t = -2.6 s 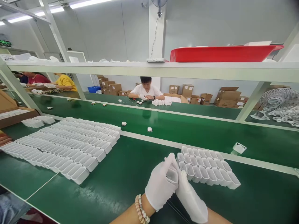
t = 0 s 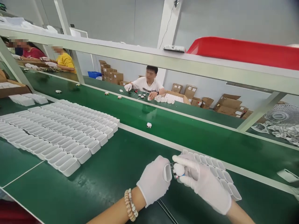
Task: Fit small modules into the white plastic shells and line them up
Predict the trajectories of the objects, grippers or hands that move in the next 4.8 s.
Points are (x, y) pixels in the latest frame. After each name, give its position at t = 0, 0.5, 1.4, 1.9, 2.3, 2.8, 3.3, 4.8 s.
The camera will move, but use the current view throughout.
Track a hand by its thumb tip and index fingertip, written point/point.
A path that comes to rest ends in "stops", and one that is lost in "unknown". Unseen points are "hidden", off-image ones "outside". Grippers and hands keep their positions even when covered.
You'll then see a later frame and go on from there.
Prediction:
white plastic shell: (167, 172) (169, 171) (167, 172) (167, 172) (168, 172) (167, 172) (169, 178) (179, 175)
small white-topped circuit module: (178, 170) (179, 163) (172, 166) (172, 167) (172, 166) (169, 166) (172, 175) hidden
left hand: (165, 175)/(167, 173) (166, 180)/(168, 174) (169, 181)/(169, 177) (168, 182)/(168, 177) (167, 183)/(168, 176) (169, 184)/(169, 175) (175, 183)/(170, 186) (186, 195)/(175, 175)
right hand: (180, 175)/(173, 159) (182, 178)/(177, 166) (179, 182)/(174, 172) (179, 181)/(174, 174) (179, 179)/(175, 173) (171, 185)/(167, 166) (171, 196)/(170, 177) (170, 180)/(166, 181)

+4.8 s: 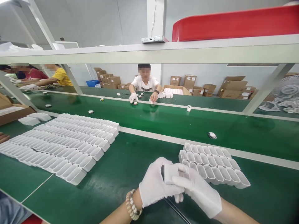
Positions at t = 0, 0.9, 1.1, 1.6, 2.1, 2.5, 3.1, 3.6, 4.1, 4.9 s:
white plastic shell: (170, 174) (226, 130) (226, 139) (254, 145) stops
white plastic shell: (185, 165) (185, 165) (185, 165) (183, 169) (181, 170) (179, 174) (171, 168) (176, 177) stops
small white-topped circuit module: (212, 135) (212, 135) (212, 135) (212, 135) (212, 135) (280, 140) (192, 164) (189, 184) (188, 181) (181, 180)
left hand: (186, 190)/(175, 171) (180, 180)/(176, 160) (180, 181)/(185, 165) (181, 176)/(181, 177) (180, 176)/(177, 177) (181, 180)/(179, 174) (178, 178)/(173, 161) (182, 183)/(180, 167) (185, 185)/(180, 167) (188, 191)/(178, 168)
right hand: (168, 177)/(167, 179) (201, 126)/(201, 128) (207, 127)/(206, 128) (240, 140)/(242, 137) (242, 139)/(243, 138) (246, 136)/(247, 136) (193, 169)/(188, 151) (195, 187)/(186, 172) (196, 188)/(187, 174) (185, 201)/(183, 167)

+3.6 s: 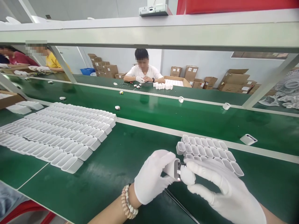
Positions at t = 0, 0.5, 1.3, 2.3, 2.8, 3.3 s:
white plastic shell: (173, 169) (173, 169) (172, 169) (184, 183) (184, 178) (186, 184)
small white-topped circuit module: (186, 174) (184, 172) (177, 170) hidden hidden hidden
left hand: (179, 174)/(178, 159) (182, 176)/(178, 159) (185, 182)/(175, 160) (190, 203)/(182, 166) (189, 189)/(182, 167) (187, 195)/(187, 189)
right hand: (192, 178)/(184, 163) (192, 179)/(185, 165) (181, 190)/(180, 159) (179, 173)/(175, 170) (179, 184)/(174, 169) (174, 193)/(182, 185)

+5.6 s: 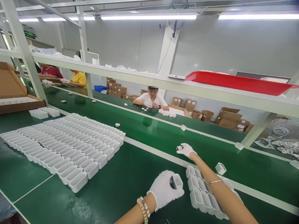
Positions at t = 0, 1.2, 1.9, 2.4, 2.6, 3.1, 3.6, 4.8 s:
white plastic shell: (177, 182) (189, 190) (187, 191) (187, 192) (187, 193) (192, 192) (200, 207) (210, 196)
small white-topped circuit module: (179, 148) (203, 192) (198, 192) (196, 194) (195, 194) (194, 193) hidden hidden
left hand: (182, 191)/(178, 183) (181, 198)/(187, 182) (180, 200)/(187, 184) (182, 201)/(188, 186) (182, 204)/(187, 187) (188, 202)/(187, 183) outside/(191, 194) (191, 207)/(184, 181)
right hand: (178, 145)/(179, 143) (197, 203)/(190, 190) (197, 202)/(192, 195) (198, 204)/(191, 192) (194, 204)/(189, 192) (186, 215)/(186, 189) (190, 197)/(186, 202) (189, 204)/(185, 185)

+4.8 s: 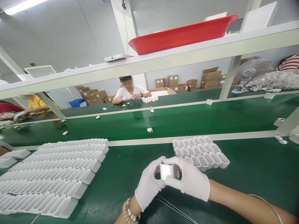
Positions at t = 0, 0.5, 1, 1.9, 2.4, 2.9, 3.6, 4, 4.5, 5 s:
white plastic shell: (167, 172) (168, 162) (189, 149) (221, 129) stops
white plastic shell: hidden hidden (182, 165) (177, 171) (153, 159) (157, 162) (159, 163) (160, 167) (162, 170) (163, 170)
small white-topped circuit module: (149, 130) (149, 130) (149, 130) (149, 130) (152, 138) (156, 141) (130, 169) (164, 163) (163, 167) (161, 168)
left hand: (173, 180)/(166, 159) (166, 169)/(165, 157) (174, 175)/(175, 162) (180, 174)/(177, 177) (154, 154)/(153, 147) (162, 157)/(157, 151) (164, 169)/(159, 153) (165, 172)/(160, 156) (166, 174)/(163, 159) (165, 173)/(163, 158)
right hand: (166, 180)/(163, 164) (168, 153)/(171, 164) unknown

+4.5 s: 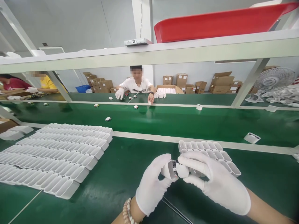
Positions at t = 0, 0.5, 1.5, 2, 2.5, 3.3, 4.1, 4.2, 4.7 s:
white plastic shell: (170, 170) (170, 170) (171, 169) (171, 170) (171, 171) (169, 169) (167, 172) (168, 173) (172, 177)
small white-topped circuit module: (181, 170) (177, 170) (175, 172) (174, 173) (173, 174) (168, 174) (164, 178) (166, 178) (175, 183)
left hand: (174, 175)/(172, 158) (172, 173)/(171, 158) (174, 177)/(173, 161) (175, 177)/(174, 161) (176, 179)/(175, 162) (176, 176)/(171, 160) (175, 177)/(169, 160) (175, 177)/(168, 160) (177, 181)/(175, 165)
right hand: (187, 175)/(177, 168) (188, 174)/(177, 170) (187, 172)/(182, 178) (188, 172)/(178, 168) (188, 173)/(180, 172) (174, 182)/(174, 153) (168, 191)/(166, 165) (170, 189)/(167, 170) (179, 175)/(175, 179)

